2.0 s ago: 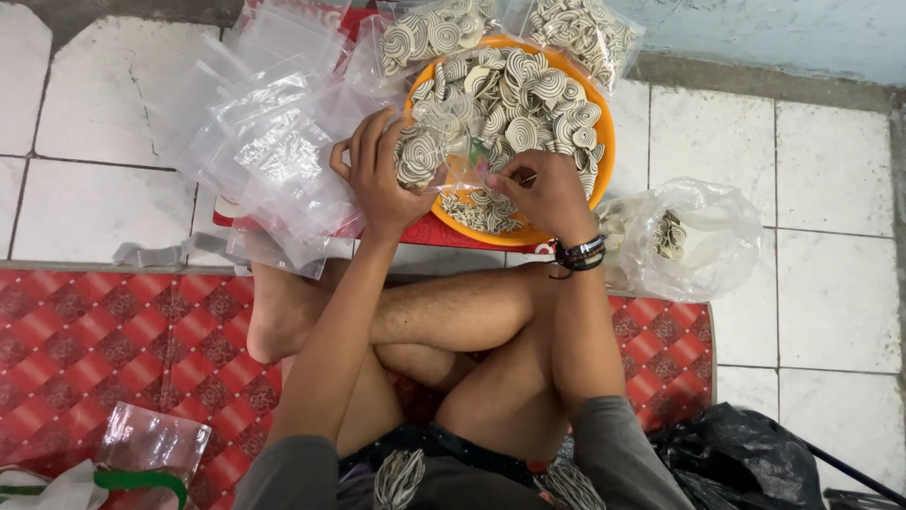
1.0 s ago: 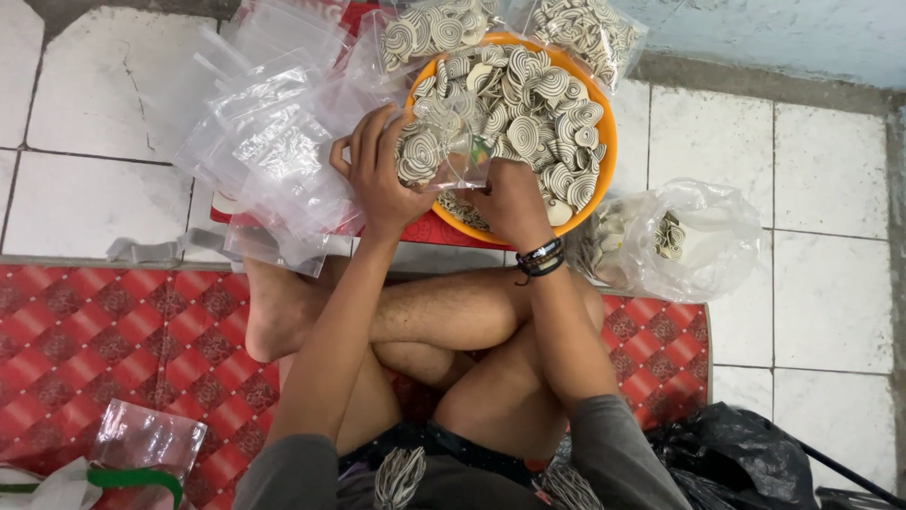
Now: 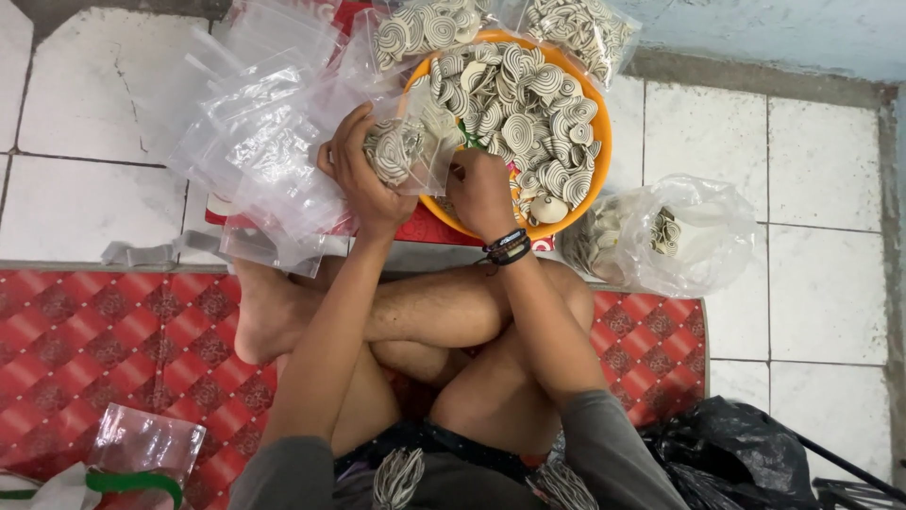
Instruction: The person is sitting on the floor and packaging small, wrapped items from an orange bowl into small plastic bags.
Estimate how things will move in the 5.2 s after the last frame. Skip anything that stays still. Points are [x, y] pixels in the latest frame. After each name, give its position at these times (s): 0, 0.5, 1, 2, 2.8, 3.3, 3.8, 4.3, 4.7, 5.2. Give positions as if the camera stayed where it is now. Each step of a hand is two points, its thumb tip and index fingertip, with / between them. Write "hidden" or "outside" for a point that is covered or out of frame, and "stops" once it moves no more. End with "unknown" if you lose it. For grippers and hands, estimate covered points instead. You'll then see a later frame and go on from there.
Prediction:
clear zip bag of spiral crackers: [405, 150] [410, 146] [422, 152] [422, 154] [419, 163] [421, 172] [415, 169] [420, 135] [411, 144] [416, 151]
left hand: [427, 151]/[378, 116] [426, 150]/[384, 121] [444, 154]/[399, 127] [442, 163]/[401, 126] [442, 171]/[402, 137] [441, 187]/[403, 150] [444, 181]/[394, 140] [440, 157]/[387, 108] [442, 158]/[384, 115] [444, 163]/[398, 118]
right hand: [453, 175]/[449, 169] [470, 165]/[465, 158] [519, 131]/[523, 123] [474, 160]/[445, 156] [426, 184]/[420, 175] [430, 197]/[426, 187] [433, 189]/[442, 171] [475, 154]/[475, 130] [449, 175]/[447, 145] [433, 176]/[428, 160]

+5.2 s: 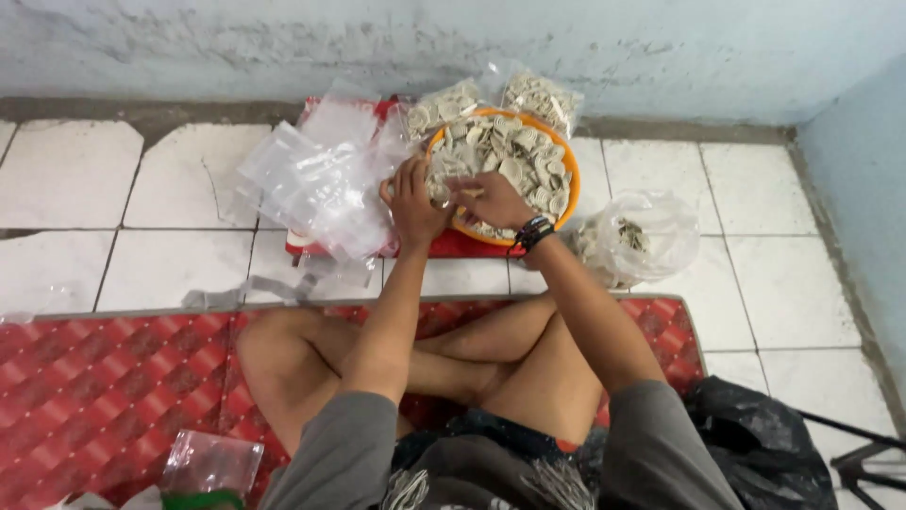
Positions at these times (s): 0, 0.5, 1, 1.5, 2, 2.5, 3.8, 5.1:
right hand: [459, 195]/[452, 187] [505, 225]/[509, 206] [519, 205]/[517, 193] [498, 211]/[500, 198] [469, 206]/[473, 203] [461, 217]/[458, 211] [482, 154]/[473, 146] [467, 129]/[464, 163]

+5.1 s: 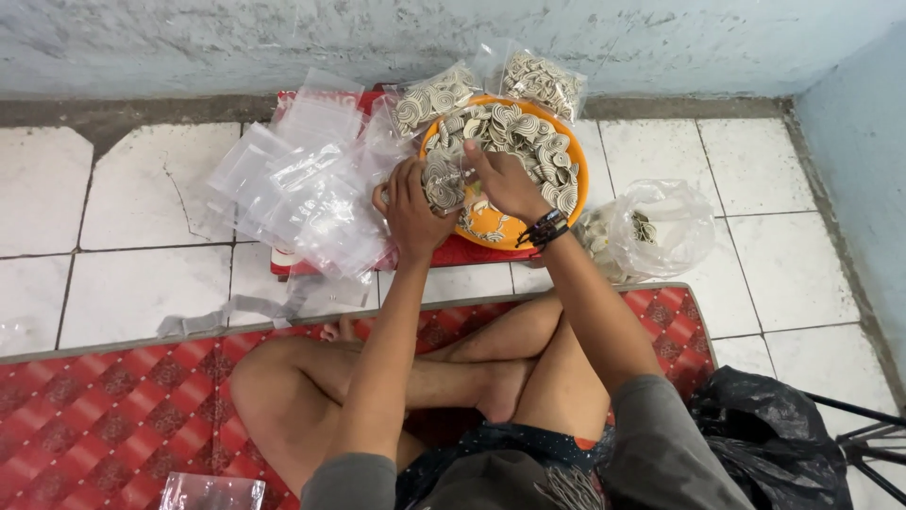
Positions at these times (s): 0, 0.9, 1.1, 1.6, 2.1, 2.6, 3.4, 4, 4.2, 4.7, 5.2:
right hand: [468, 140]/[462, 173] [535, 123]/[501, 146] [527, 177]/[526, 173] [511, 212]/[506, 209] [502, 218]/[494, 217] [475, 231]/[473, 217] [470, 211]/[472, 211] [470, 230]/[468, 219] [470, 229]/[467, 215] [475, 229]/[467, 217] [488, 211]/[485, 201]

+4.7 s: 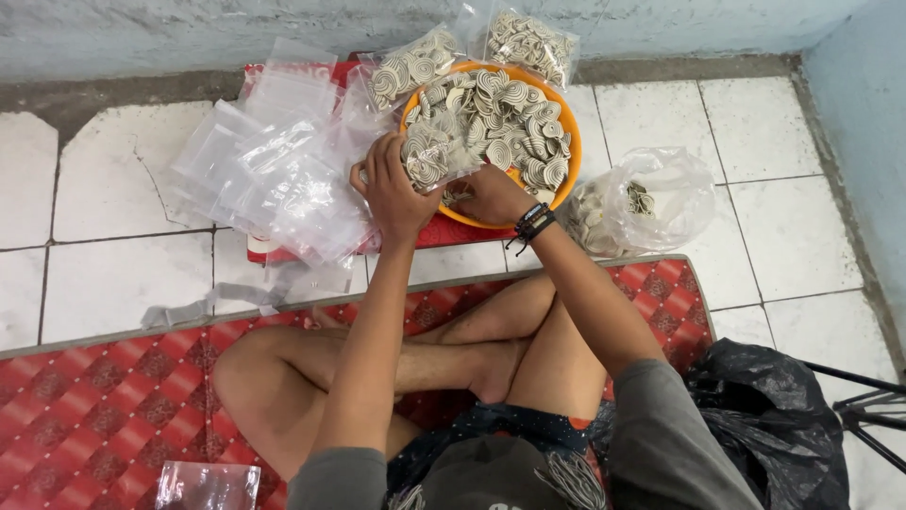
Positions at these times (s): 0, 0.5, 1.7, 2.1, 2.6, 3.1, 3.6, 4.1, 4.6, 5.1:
right hand: [461, 207]/[453, 194] [474, 188]/[471, 177] [474, 142]/[459, 116] [469, 145]/[465, 119] [460, 139]/[456, 126] [459, 147]/[447, 142] [537, 166]/[537, 168] [520, 193]/[518, 189] [467, 191]/[473, 193] [459, 204]/[456, 197]

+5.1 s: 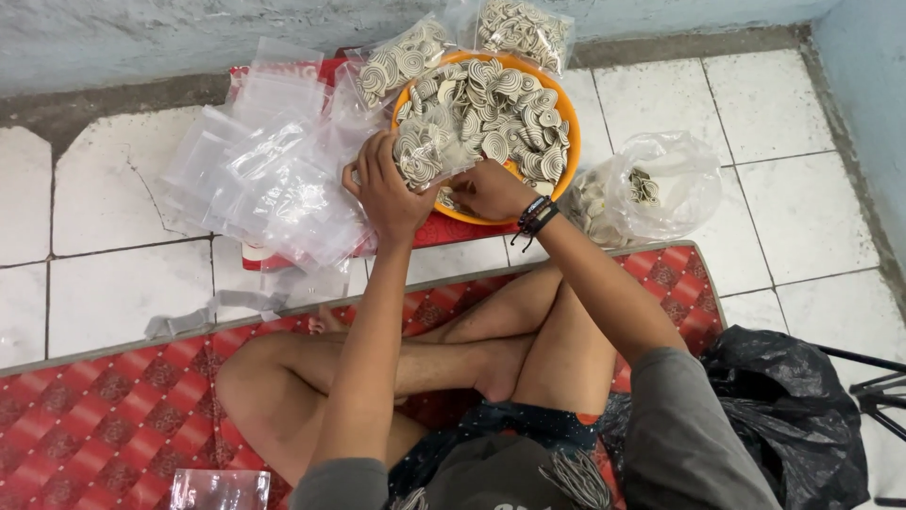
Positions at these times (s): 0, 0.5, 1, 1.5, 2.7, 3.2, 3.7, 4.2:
clear zip bag of spiral crackers: [428, 154] [426, 155] [428, 154] [428, 153] [421, 143] [425, 150] [430, 196] [432, 205]
left hand: [453, 162]/[399, 133] [448, 162]/[398, 135] [450, 162]/[398, 135] [447, 162]/[397, 133] [435, 147]/[398, 96] [432, 145]/[415, 113] [438, 154]/[437, 141] [443, 161]/[441, 135]
right hand: [456, 201]/[453, 195] [455, 187]/[458, 194] [495, 132]/[490, 134] [470, 139]/[470, 131] [451, 136]/[437, 123] [451, 147]/[448, 120] [458, 146]/[444, 136] [456, 162]/[450, 160]

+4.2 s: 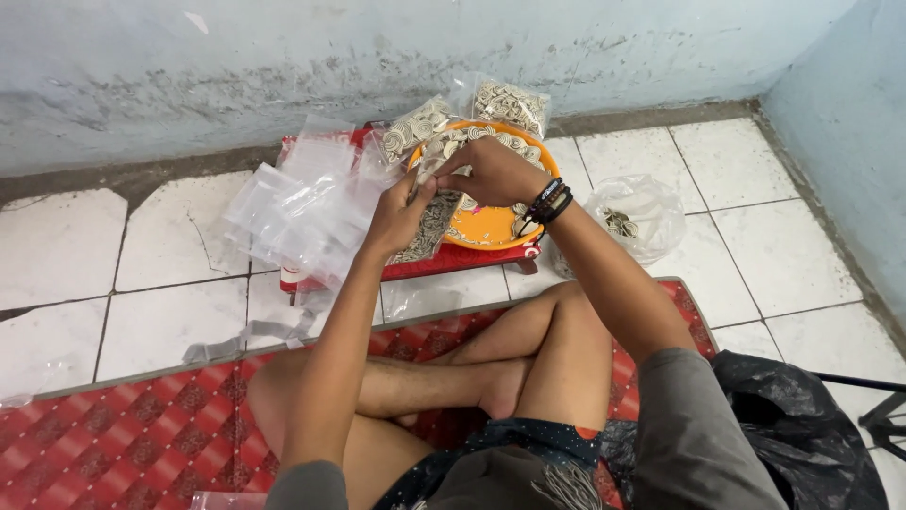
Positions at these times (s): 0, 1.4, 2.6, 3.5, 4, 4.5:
clear zip bag of spiral crackers: [426, 220] [438, 223] [444, 231] [457, 243] [448, 253] [448, 258]
left hand: [433, 180]/[433, 167] [434, 172]/[438, 177] [461, 208]/[445, 192] [451, 218]/[437, 216] [460, 228]/[444, 230] [447, 223]/[442, 223]
right hand: [444, 180]/[439, 181] [464, 178]/[469, 155] [465, 214]/[471, 187] [478, 232]/[497, 201] [467, 242]/[470, 222] [472, 235]/[477, 214]

